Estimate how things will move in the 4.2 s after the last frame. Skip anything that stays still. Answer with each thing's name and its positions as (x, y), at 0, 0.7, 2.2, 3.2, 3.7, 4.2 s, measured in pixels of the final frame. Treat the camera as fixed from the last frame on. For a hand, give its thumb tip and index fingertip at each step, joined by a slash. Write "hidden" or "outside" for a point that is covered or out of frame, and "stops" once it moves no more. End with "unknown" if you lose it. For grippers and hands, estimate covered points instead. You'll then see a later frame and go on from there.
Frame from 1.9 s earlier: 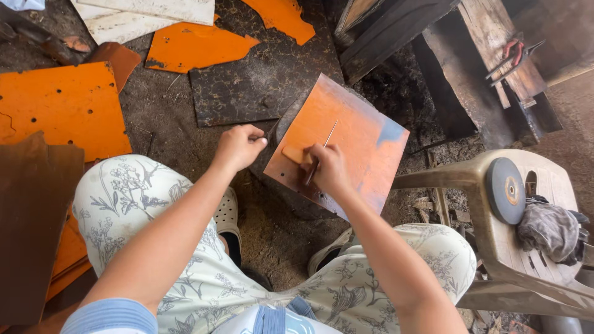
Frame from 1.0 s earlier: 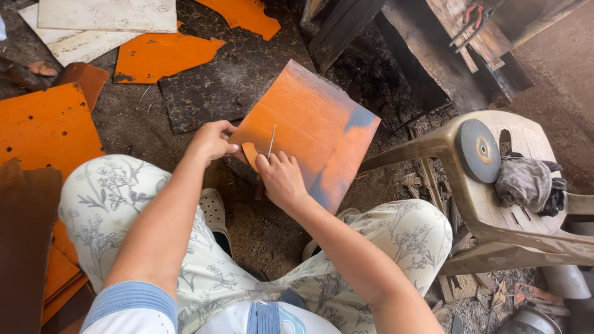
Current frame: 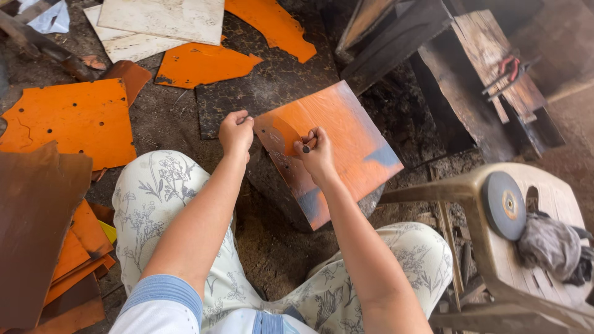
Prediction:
orange metal sheet with dark patches: (329, 151) (331, 153) (325, 150) (331, 147) (339, 144) (336, 144)
small curved orange template: (291, 137) (276, 135) (301, 168) (326, 171) (345, 192) (392, 169)
awl with dark wooden handle: (311, 143) (297, 134) (320, 157) (346, 163) (369, 180) (424, 168)
left hand: (251, 119)/(247, 113) (265, 133)/(256, 117) (276, 158)/(238, 111) (304, 186)/(260, 150) (328, 217)/(310, 202) (270, 172)/(271, 140)
right hand: (295, 143)/(306, 138) (281, 142)/(293, 136) (303, 167)/(316, 157) (328, 170)/(343, 161) (353, 187)/(361, 179) (399, 166)/(416, 166)

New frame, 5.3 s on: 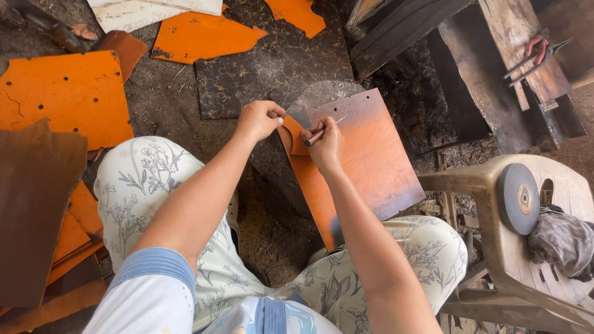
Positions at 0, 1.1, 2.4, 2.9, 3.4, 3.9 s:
small curved orange template: (296, 135) (298, 132) (323, 140) (319, 174) (315, 171) (338, 185)
awl with dark wooden handle: (323, 133) (321, 125) (346, 137) (340, 167) (335, 167) (357, 181)
left hand: (280, 121)/(281, 114) (291, 145)/(291, 114) (305, 161)/(280, 111) (306, 161)/(280, 113) (320, 198)/(282, 155) (323, 202)/(281, 165)
right hand: (304, 132)/(318, 132) (298, 138)/(316, 126) (322, 147)/(341, 133) (320, 180)/(337, 167) (315, 183)/(333, 165) (339, 191)/(354, 177)

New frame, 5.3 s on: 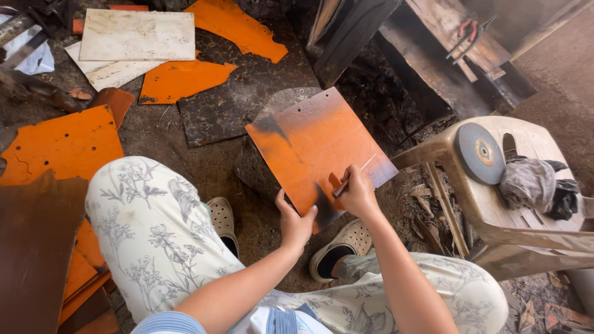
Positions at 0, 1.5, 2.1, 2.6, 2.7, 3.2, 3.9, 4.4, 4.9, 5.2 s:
orange metal sheet with dark patches: (321, 156) (322, 181) stops
small curved orange template: (336, 184) (281, 132) (280, 131) (281, 132) (281, 133) (286, 137) (284, 135) stops
awl with dark wooden handle: (351, 180) (299, 145) (298, 142) (300, 143) (300, 144) (307, 142) (305, 112) (301, 111) (305, 112) (302, 104)
left hand: (311, 206)/(277, 189) (272, 149)/(270, 111) (272, 143)/(269, 112) (273, 134)/(274, 116) (276, 137)/(275, 116) (282, 146)/(281, 128) (281, 151)/(277, 130) (280, 152)/(277, 130) (281, 151)/(278, 132) (281, 152)/(277, 137)
right hand: (336, 187)/(346, 178) (280, 152)/(293, 142) (279, 149)/(292, 139) (279, 151)/(291, 136) (280, 152)/(288, 131) (298, 129)/(302, 129) (295, 103)/(300, 115) (294, 101)/(300, 114) (294, 101)/(302, 114) (288, 94)/(291, 101)

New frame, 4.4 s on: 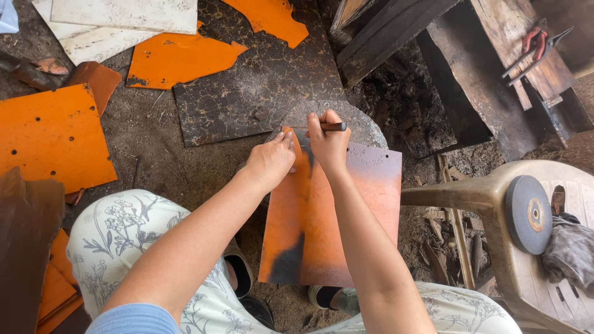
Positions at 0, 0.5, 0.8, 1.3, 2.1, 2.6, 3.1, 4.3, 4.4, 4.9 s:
awl with dark wooden handle: (320, 127) (324, 127) (324, 122) (322, 110) (323, 123) (328, 158) (319, 185) (322, 174) (322, 174) (321, 168)
left hand: (289, 169)/(288, 141) (290, 168)/(289, 143) (290, 168)/(287, 148) (291, 163)/(290, 144) (289, 166)/(291, 140) (289, 169)/(291, 143) (293, 168)/(289, 152) (290, 147)/(292, 143) (291, 148)/(293, 143) (289, 154)/(288, 147)
right hand: (313, 114)/(318, 130) (313, 113)/(321, 129) (307, 108)/(310, 115) (328, 83)/(319, 115) (327, 98)/(322, 127) (336, 134)/(330, 161) (333, 162)/(320, 187) (337, 152)/(320, 177) (335, 152)/(319, 176) (324, 146)/(316, 171)

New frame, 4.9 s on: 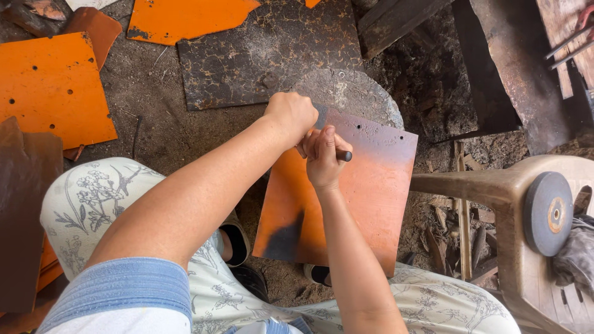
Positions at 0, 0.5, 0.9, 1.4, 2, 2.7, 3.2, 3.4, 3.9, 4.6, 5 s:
small curved orange template: hidden (305, 141) (294, 109) (299, 125) (303, 123) (299, 124) (299, 122) (298, 120) (292, 116) (293, 107) (294, 108)
awl with dark wooden handle: (329, 151) (357, 148) (388, 140) (376, 118) (299, 106) (289, 87) (312, 79) (310, 75) (416, 75) (339, 99) (316, 91)
left hand: (295, 134)/(295, 127) (290, 131)/(293, 126) (298, 136)/(298, 133) (314, 150)/(314, 134) (325, 151)/(322, 130) (325, 163)/(319, 137) (325, 170)/(314, 140) (323, 171)/(310, 139) (321, 159)/(307, 132) (301, 127)/(302, 115) (298, 132)/(302, 119)
right hand: (334, 128)/(323, 154) (373, 124)/(358, 153) (416, 123)/(385, 135) (380, 90)/(371, 111) (284, 95)/(296, 106) (275, 76)/(295, 84) (296, 66)/(311, 78) (294, 64)/(310, 76) (415, 60)/(413, 78) (330, 86)/(336, 101) (308, 76)/(319, 92)

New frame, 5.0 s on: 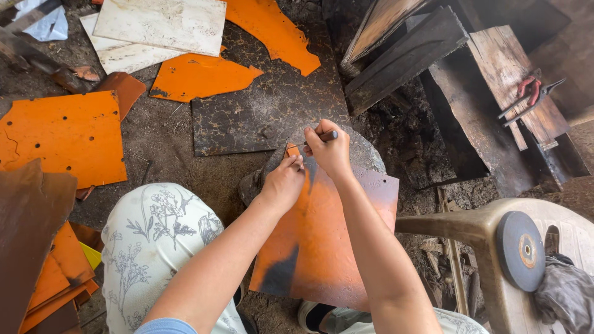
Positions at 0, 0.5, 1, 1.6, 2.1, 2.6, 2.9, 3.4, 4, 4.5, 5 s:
small curved orange template: (292, 153) (292, 156) (291, 154) (330, 132) (320, 164) stops
awl with dark wooden handle: (314, 140) (327, 144) (414, 169) (452, 172) (444, 179) (438, 178) (434, 177) (431, 173) (407, 172) (356, 156) (352, 150)
left hand: (295, 174)/(299, 163) (296, 179)/(300, 166) (298, 149)/(278, 125) (327, 134)/(328, 133) (313, 180)/(310, 149) (313, 182)/(310, 145) (314, 181)/(311, 143) (307, 152)/(308, 129) (318, 182)/(320, 149) (310, 180)/(315, 155) (312, 181)/(316, 157)
right hand: (307, 128)/(316, 142) (319, 131)/(329, 142) (430, 156)/(421, 168) (474, 162)/(461, 174) (463, 169)/(452, 179) (457, 168)/(446, 179) (452, 167)/(441, 178) (450, 163)/(439, 173) (413, 153)/(404, 166) (359, 138)/(355, 151) (353, 136)/(350, 149)

